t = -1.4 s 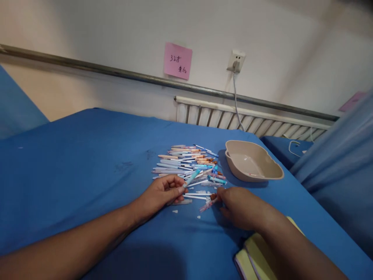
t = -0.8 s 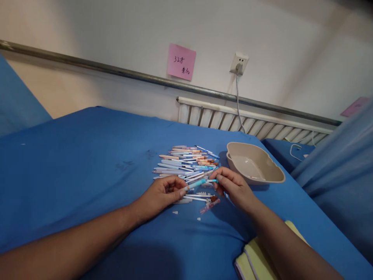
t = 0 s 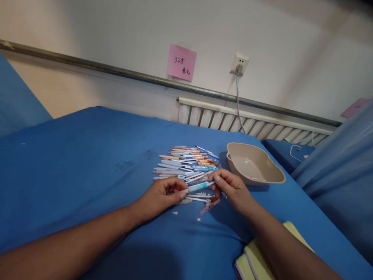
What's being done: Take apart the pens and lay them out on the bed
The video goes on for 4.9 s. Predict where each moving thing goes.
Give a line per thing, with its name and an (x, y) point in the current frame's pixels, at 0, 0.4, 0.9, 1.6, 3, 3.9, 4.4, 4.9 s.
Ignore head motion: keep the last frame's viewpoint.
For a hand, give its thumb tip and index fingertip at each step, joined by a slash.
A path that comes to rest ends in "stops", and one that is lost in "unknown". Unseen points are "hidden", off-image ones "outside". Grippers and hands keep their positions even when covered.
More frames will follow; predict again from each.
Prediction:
teal and white pen: (199, 187) (198, 187) (197, 188) (197, 185) (190, 188) (245, 159) (245, 162) (251, 167)
left hand: (189, 195)/(187, 193) (189, 195)/(188, 193) (188, 196)/(188, 195) (187, 192)/(187, 192) (189, 195)/(190, 185) unknown
right hand: (215, 176)/(211, 183) (212, 181)/(208, 183) (209, 180)/(204, 185) (209, 183)/(206, 180) (193, 194)/(192, 190) (250, 164)/(245, 162) (247, 169)/(245, 167) (263, 145)/(257, 145)

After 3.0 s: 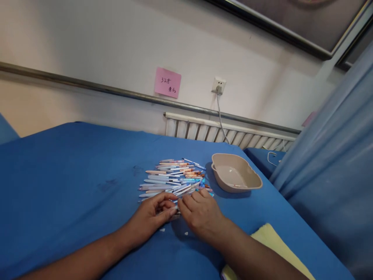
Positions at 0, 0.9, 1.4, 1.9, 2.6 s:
teal and white pen: (177, 203) (228, 170) (229, 173) (234, 177) (234, 177)
right hand: (181, 209)/(180, 205) (234, 174)/(231, 172) (232, 179)/(230, 177) (243, 156)/(238, 156) (198, 216)/(197, 215)

